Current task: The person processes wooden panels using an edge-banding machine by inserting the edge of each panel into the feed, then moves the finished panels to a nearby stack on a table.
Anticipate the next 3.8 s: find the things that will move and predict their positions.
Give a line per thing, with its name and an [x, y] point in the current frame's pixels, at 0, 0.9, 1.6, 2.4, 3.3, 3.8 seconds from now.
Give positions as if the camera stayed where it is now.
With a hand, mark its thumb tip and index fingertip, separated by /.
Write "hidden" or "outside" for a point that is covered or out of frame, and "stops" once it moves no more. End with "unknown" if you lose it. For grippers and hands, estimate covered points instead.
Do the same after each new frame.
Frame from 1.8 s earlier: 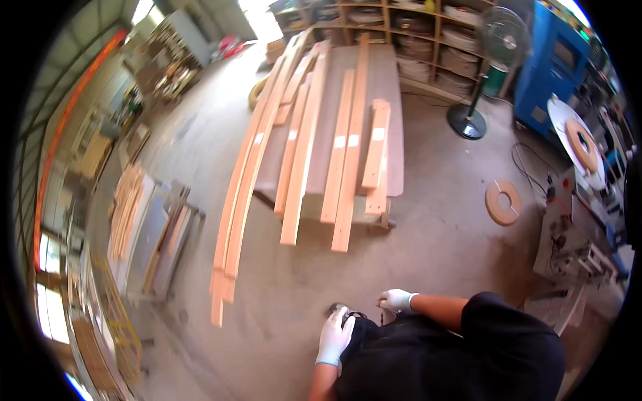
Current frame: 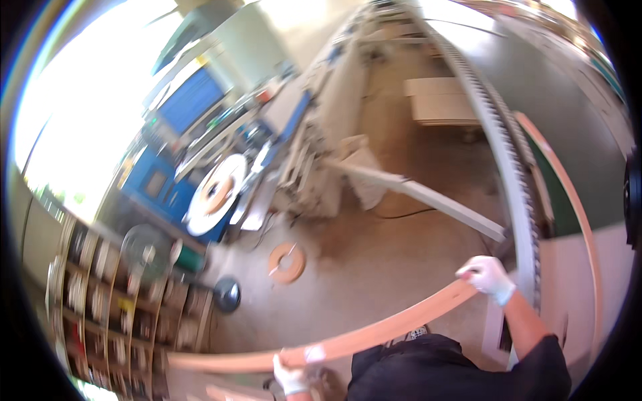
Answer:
long wooden plank with white label: [326, 350] [372, 210] [409, 180] [305, 178] [323, 182] [330, 172]
left hand: [283, 354]/[285, 346] [291, 236]/[298, 235] [307, 217]/[317, 218] [299, 201]/[305, 201] [302, 186]/[308, 187] [303, 174]/[309, 175]
right hand: [461, 277]/[459, 274] [442, 234]/[441, 210] [402, 202]/[405, 194] [385, 183]/[393, 184] [381, 172]/[396, 173] [380, 160]/[393, 161]

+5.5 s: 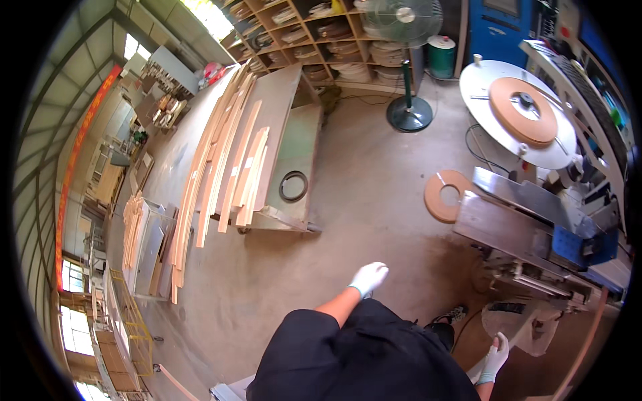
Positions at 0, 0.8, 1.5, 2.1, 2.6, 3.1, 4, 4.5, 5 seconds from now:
medium wooden plank with white label: hidden hidden hidden [133, 245] hidden outside hidden hidden hidden
left hand: [386, 269]/[384, 267] [267, 264]/[269, 263] [227, 207]/[232, 212] [240, 259]/[255, 255] [309, 338]/[322, 335] [390, 330]/[395, 328] [379, 311]/[387, 303] outside outside
right hand: [496, 336]/[498, 332] [377, 351]/[386, 347] [286, 312]/[294, 314] [238, 264]/[258, 253] [308, 340]/[330, 331] [385, 338]/[405, 330] outside outside outside

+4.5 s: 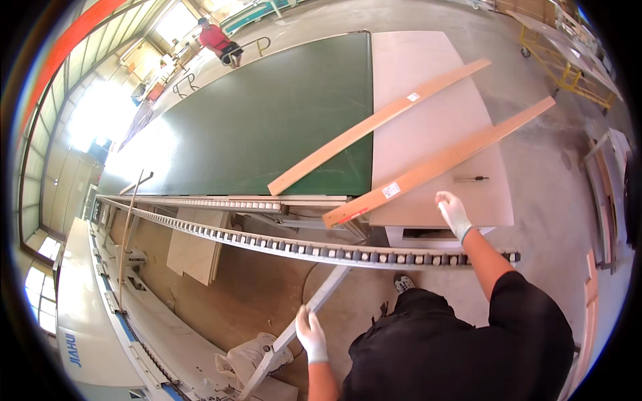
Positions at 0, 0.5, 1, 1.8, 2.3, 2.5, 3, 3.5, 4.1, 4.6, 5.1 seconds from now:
long wooden plank with white label: [381, 117] [410, 118] [424, 107] [461, 137] [466, 133] [472, 133] [487, 135] [537, 157] [571, 253] [575, 337] [541, 382]
long wooden plank with white and red labels: [441, 162] [441, 162] [441, 162] [453, 154] [440, 161] [460, 154] [470, 156] [518, 186] [530, 275] [520, 345] [511, 392]
left hand: [313, 312]/[306, 307] [330, 200]/[317, 184] [344, 192]/[336, 174] [344, 220]/[341, 199] [344, 212]/[339, 188] [348, 218]/[344, 200] [353, 222]/[349, 203] [359, 170]/[361, 153] [422, 115]/[436, 105] [492, 204]/[501, 198] [510, 244]/[518, 239]
right hand: [439, 202]/[435, 196] [432, 222]/[429, 217] [410, 163]/[408, 158] [422, 166]/[415, 170] [427, 168]/[424, 179] [431, 166]/[426, 173] [446, 159]/[441, 156] [483, 162]/[479, 159] [528, 213]/[523, 207] [527, 302]/[525, 297] [507, 335]/[506, 325]

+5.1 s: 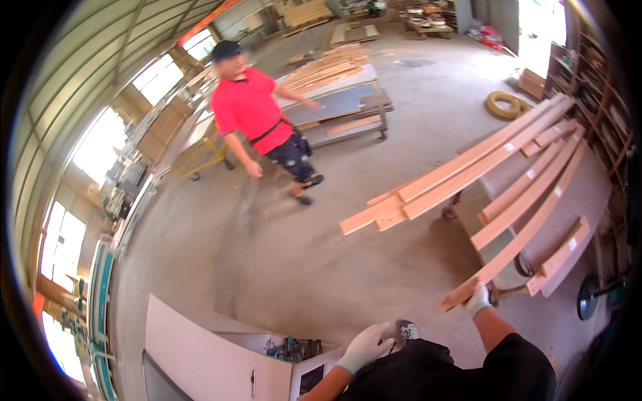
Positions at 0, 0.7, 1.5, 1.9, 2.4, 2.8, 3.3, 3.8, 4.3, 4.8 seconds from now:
long wooden plank with white label: [532, 227] [534, 213] stops
long wooden plank with red end sticker: hidden hidden hidden hidden outside [233, 389] outside [294, 400] [423, 360] [440, 366]
left hand: [392, 337]/[388, 320] [278, 389]/[268, 387] [262, 386]/[262, 383] outside outside outside/[238, 400] outside outside outside [202, 368]/[195, 361]
right hand: [478, 277]/[468, 278] [403, 333]/[396, 331] [413, 370]/[414, 367] [414, 361]/[413, 358] [418, 352]/[414, 347] [328, 369]/[320, 356] [271, 328]/[250, 329] [347, 289]/[325, 284] [509, 300]/[497, 283] [523, 351]/[532, 290]

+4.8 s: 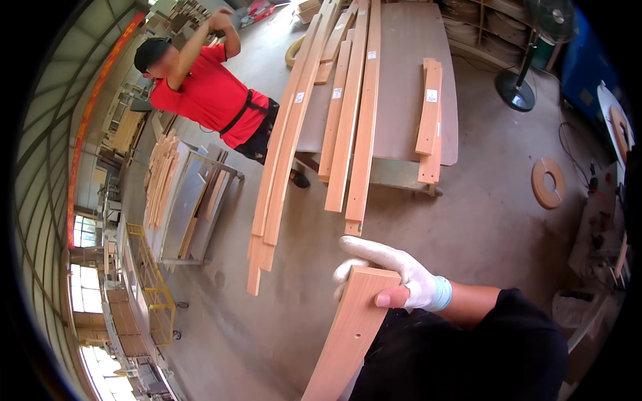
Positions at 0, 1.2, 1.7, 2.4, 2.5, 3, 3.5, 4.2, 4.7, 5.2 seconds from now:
long wooden plank with red end sticker: [346, 341] [330, 99] [338, 83] [355, 93] [353, 95] [366, 112] [376, 122] hidden hidden [359, 75]
left hand: outside [325, 288]/[313, 284] [346, 237]/[333, 233] [300, 337]/[294, 344] [301, 347]/[296, 359] [324, 321]/[335, 313] [375, 293]/[374, 294] [401, 346]/[397, 345] [379, 389]/[372, 394] outside
right hand: [378, 302]/[342, 238] [351, 115]/[342, 131] [362, 153]/[356, 159] [366, 145]/[362, 158] [364, 144]/[359, 157] [371, 105]/[377, 117] [385, 136]/[387, 135] [379, 222]/[376, 226] [346, 229]/[348, 230] [458, 226]/[457, 218]

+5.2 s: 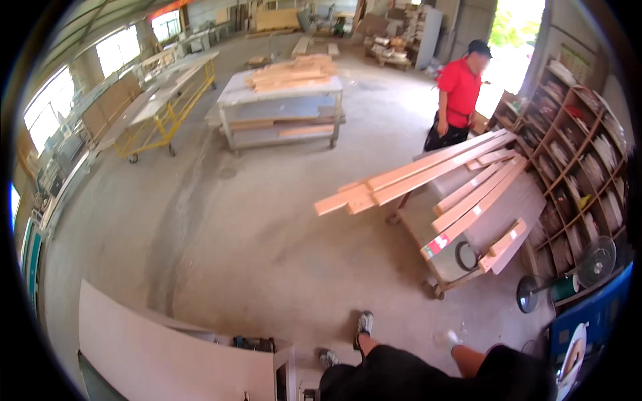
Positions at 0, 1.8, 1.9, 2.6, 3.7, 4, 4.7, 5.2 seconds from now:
slim utility knife: [247, 395] [488, 241] [483, 241] hidden hidden hidden hidden hidden
left hand: outside [465, 248]/[459, 245] [460, 248]/[454, 246] [500, 317]/[502, 312] [536, 397]/[531, 398] unknown
right hand: [430, 338]/[433, 334] [469, 382]/[469, 381] [463, 388]/[462, 388] outside outside outside outside outside

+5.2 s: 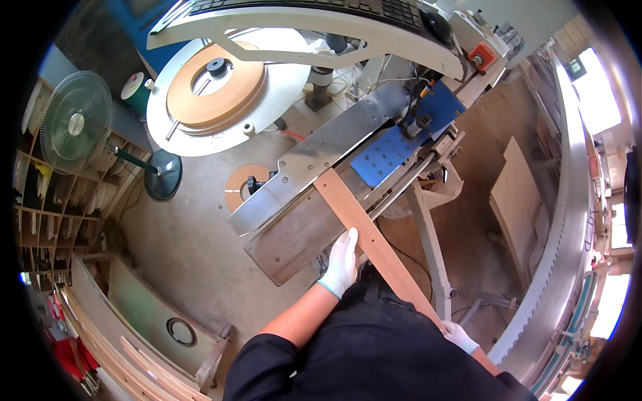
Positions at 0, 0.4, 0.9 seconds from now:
medium wooden plank with white label: [381, 253] [384, 237] [411, 215]
left hand: [354, 227]/[361, 224] [359, 222]/[365, 221] [379, 206]/[385, 209]
right hand: [438, 330]/[438, 321] [437, 297]/[440, 304] [451, 279]/[454, 287]

